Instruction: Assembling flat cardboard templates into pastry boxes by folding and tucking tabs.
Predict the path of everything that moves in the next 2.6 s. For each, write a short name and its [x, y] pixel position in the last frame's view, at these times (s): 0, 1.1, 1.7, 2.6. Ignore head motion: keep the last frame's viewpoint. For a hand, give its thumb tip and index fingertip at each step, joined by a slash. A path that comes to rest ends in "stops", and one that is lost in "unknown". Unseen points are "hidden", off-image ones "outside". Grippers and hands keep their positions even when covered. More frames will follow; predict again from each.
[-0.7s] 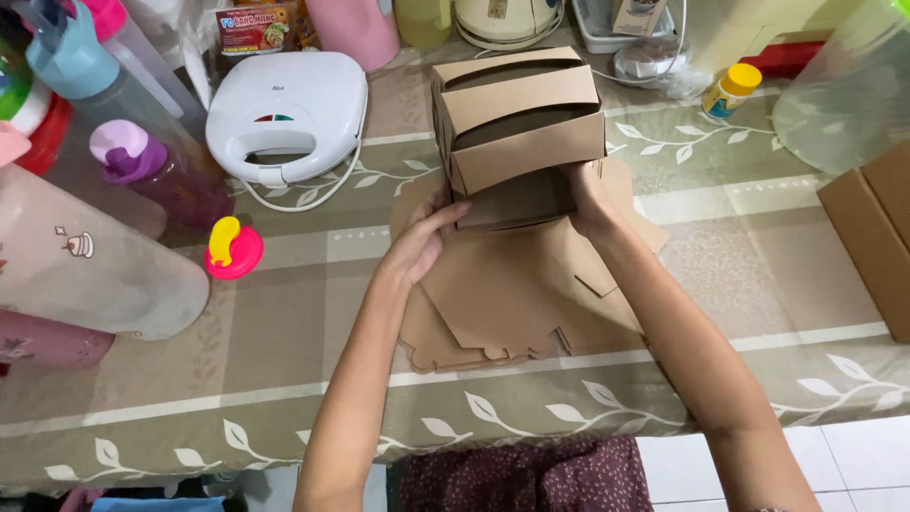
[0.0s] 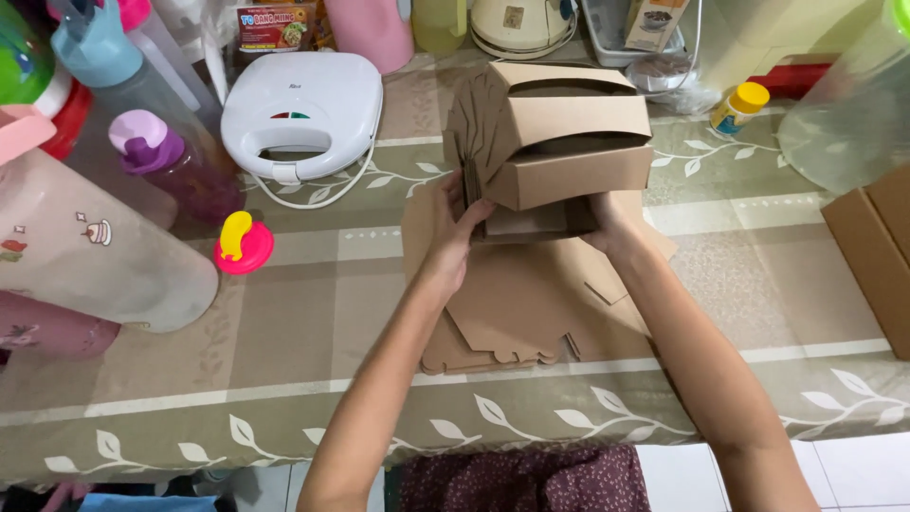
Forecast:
stack of folded brown cardboard boxes: [549, 149] [596, 163] [482, 121] [489, 78]
left hand: [498, 196]/[460, 167] [558, 252]/[490, 159] [435, 173]/[462, 176] [456, 189]/[437, 167]
right hand: [603, 159]/[592, 164] [588, 147]/[563, 156] [606, 144]/[555, 146] [548, 115]/[525, 96]

